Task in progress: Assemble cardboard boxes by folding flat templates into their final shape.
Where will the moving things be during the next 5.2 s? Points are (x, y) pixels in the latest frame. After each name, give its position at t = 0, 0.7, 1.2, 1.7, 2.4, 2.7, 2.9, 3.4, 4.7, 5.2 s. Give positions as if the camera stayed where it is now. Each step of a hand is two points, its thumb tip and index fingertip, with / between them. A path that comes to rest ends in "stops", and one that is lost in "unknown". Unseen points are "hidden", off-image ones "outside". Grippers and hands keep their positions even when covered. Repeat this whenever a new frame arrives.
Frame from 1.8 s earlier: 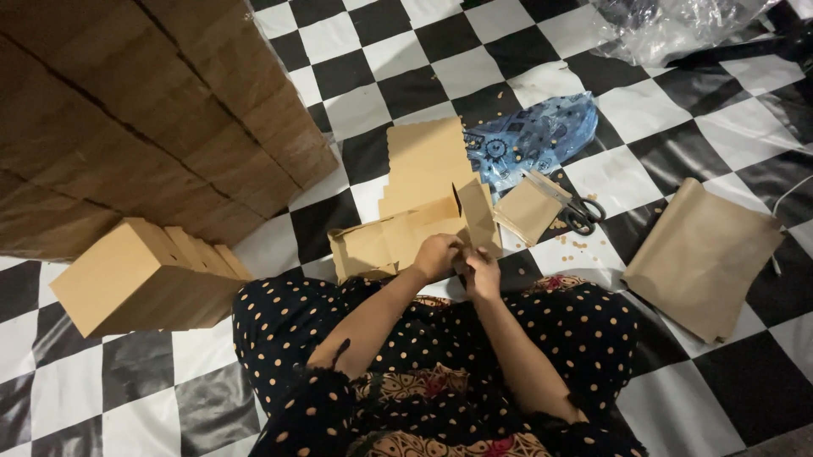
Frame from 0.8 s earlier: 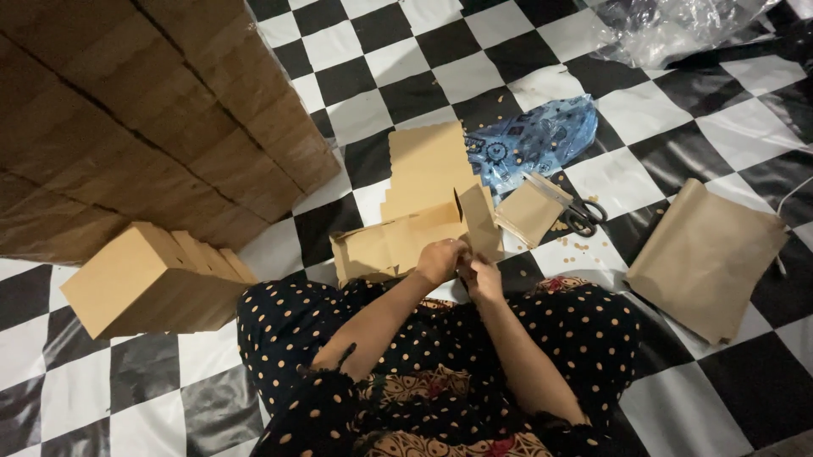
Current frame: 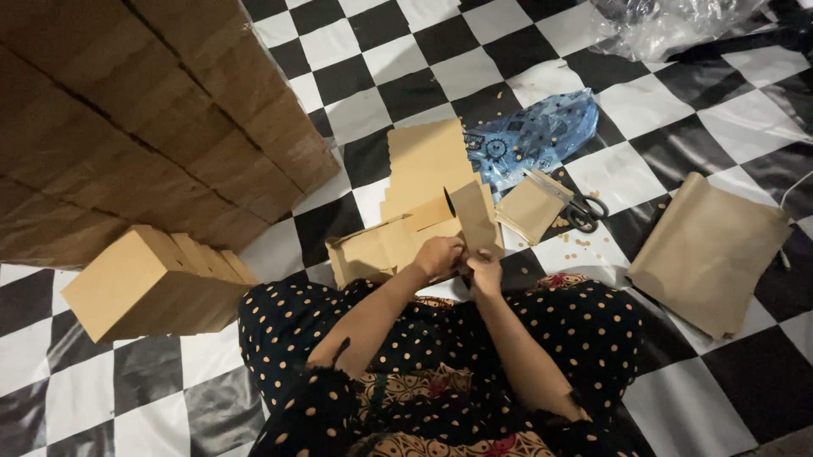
left hand: (464, 251)/(466, 247) (462, 256)/(463, 250) (468, 257)/(466, 257) (421, 271)/(414, 258) (434, 263)/(430, 266) (440, 263)/(431, 255) (439, 260)/(435, 263) (434, 255)/(441, 252) (438, 254)/(446, 247) (442, 265)/(445, 260)
right hand: (460, 258)/(473, 248) (466, 257)/(478, 251) (459, 262)/(460, 241) (457, 265)/(462, 261) (465, 259)/(459, 248) (440, 262)/(460, 255) (448, 266)/(463, 255) (437, 269)/(458, 257) (442, 267)/(460, 255) (461, 268)/(466, 251)

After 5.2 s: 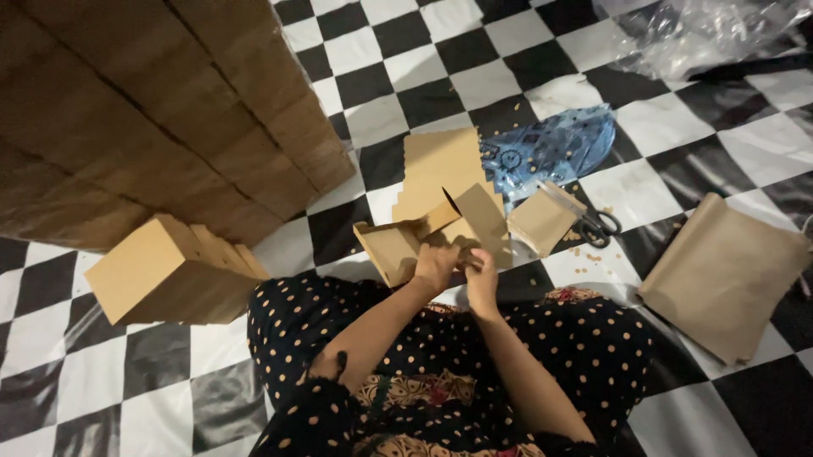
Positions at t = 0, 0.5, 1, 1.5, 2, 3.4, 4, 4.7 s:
tan folding cardboard box: (422, 240) (419, 228) (432, 238) (461, 239) (464, 249) (463, 269) (451, 274) (433, 274)
left hand: (450, 263)/(453, 258) (397, 251)/(401, 248) (425, 270)/(426, 270) (465, 292)/(479, 283) (476, 314)/(477, 291) (469, 281)/(451, 269) (470, 304)/(461, 293) (462, 291)/(459, 286)
right hand: (468, 265)/(474, 250) (470, 255)/(470, 249) (460, 263)/(470, 262) (492, 245)/(491, 252) (491, 257)/(498, 246) (485, 280)/(499, 262) (487, 300)/(503, 290) (466, 301)/(484, 285)

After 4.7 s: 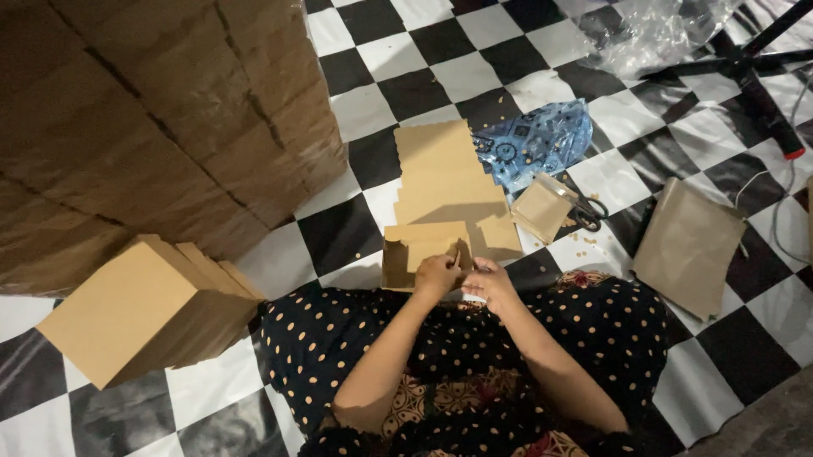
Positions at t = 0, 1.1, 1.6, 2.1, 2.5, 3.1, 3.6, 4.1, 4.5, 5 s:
right hand: (464, 278)/(475, 261) (460, 275)/(469, 265) (463, 280)/(468, 270) (457, 276)/(469, 267) (465, 275)/(474, 257) (475, 280)/(480, 247) (468, 266)/(471, 249) (472, 272)/(477, 244) (465, 272)/(470, 247) (465, 267)/(478, 256)

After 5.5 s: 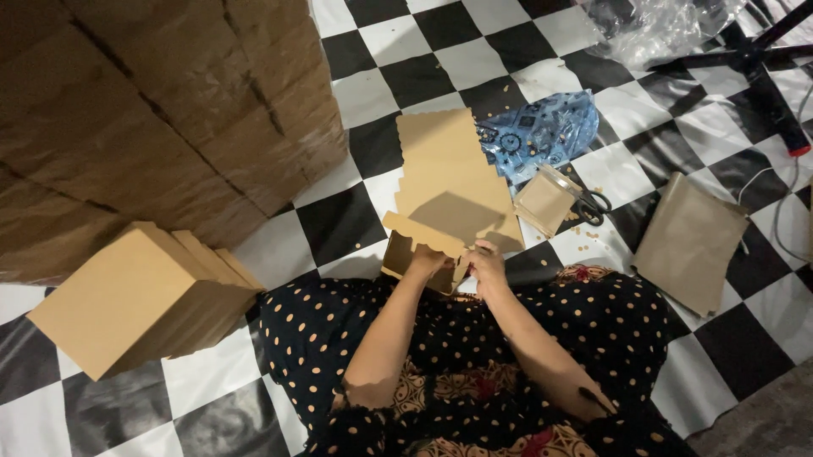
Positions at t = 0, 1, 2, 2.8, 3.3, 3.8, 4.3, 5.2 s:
tan folding cardboard box: (424, 253) (422, 248) (413, 244) (397, 249) (393, 245) stops
left hand: (456, 246)/(449, 240) (455, 261)/(453, 252) (456, 253)/(444, 250) (425, 243)/(418, 243) (416, 247)/(415, 245) (424, 250)/(420, 247) (421, 250)/(417, 247) (419, 251)/(411, 249)
right hand: (461, 253)/(474, 240) (458, 257)/(466, 246) (445, 251)/(459, 224) (442, 244)/(439, 241) (427, 247)/(427, 245) (430, 245)/(431, 244) (428, 249)/(430, 245) (436, 256)/(429, 240)

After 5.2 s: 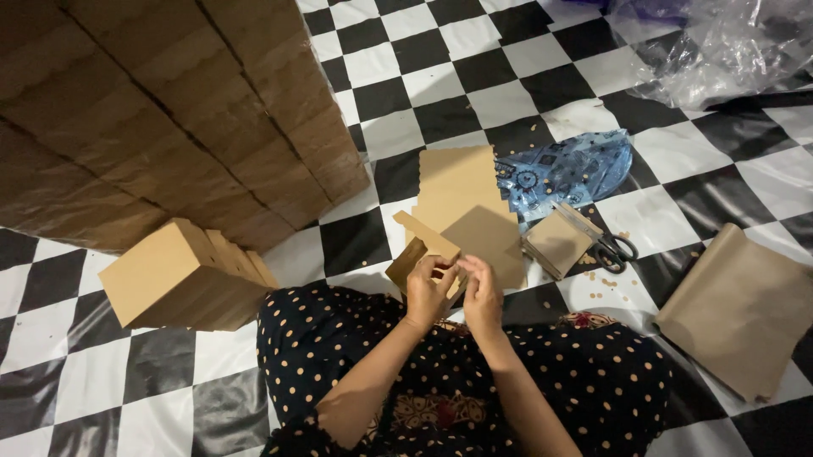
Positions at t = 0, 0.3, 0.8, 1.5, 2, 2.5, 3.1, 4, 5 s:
tan folding cardboard box: (427, 260) (422, 261) (426, 263) (427, 268) (445, 294) (453, 269) (432, 248) (417, 256) (420, 256)
left hand: (456, 267)/(449, 264) (440, 256)/(434, 256) (442, 251)/(439, 247) (428, 251)/(418, 234) (411, 270)/(416, 247) (401, 276)/(408, 258) (457, 291)/(450, 293) (451, 294)/(445, 296) (448, 291)/(447, 289)
right hand: (472, 274)/(466, 257) (468, 274)/(462, 256) (457, 280)/(446, 262) (450, 278)/(443, 265) (491, 289)/(487, 284) (491, 273)/(496, 264) (472, 280)/(465, 278) (459, 290)/(468, 273) (453, 286)/(466, 274)

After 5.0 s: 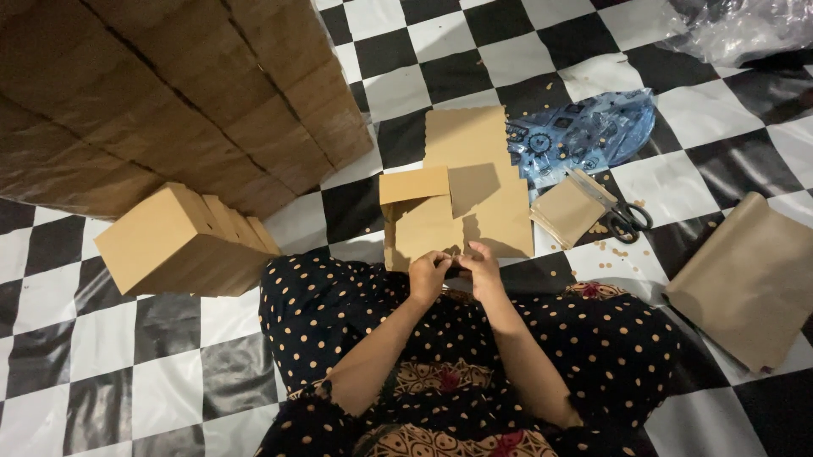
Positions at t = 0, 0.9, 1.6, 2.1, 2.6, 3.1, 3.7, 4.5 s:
tan folding cardboard box: (422, 225) (420, 222) (418, 225) (420, 226) (423, 230) (428, 227) (445, 255) (481, 244)
left hand: (450, 261)/(449, 259) (453, 263)/(452, 259) (454, 267)/(450, 255) (450, 265)/(452, 257) (453, 269)/(454, 260) (448, 263)/(451, 254) (433, 236)/(432, 235) (455, 226)/(449, 199)
right hand: (456, 256)/(470, 243) (456, 255)/(467, 244) (453, 262)/(464, 251) (456, 266)/(459, 255) (461, 264)/(460, 254) (463, 269)/(463, 255) (486, 262)/(480, 257) (552, 190)/(538, 186)

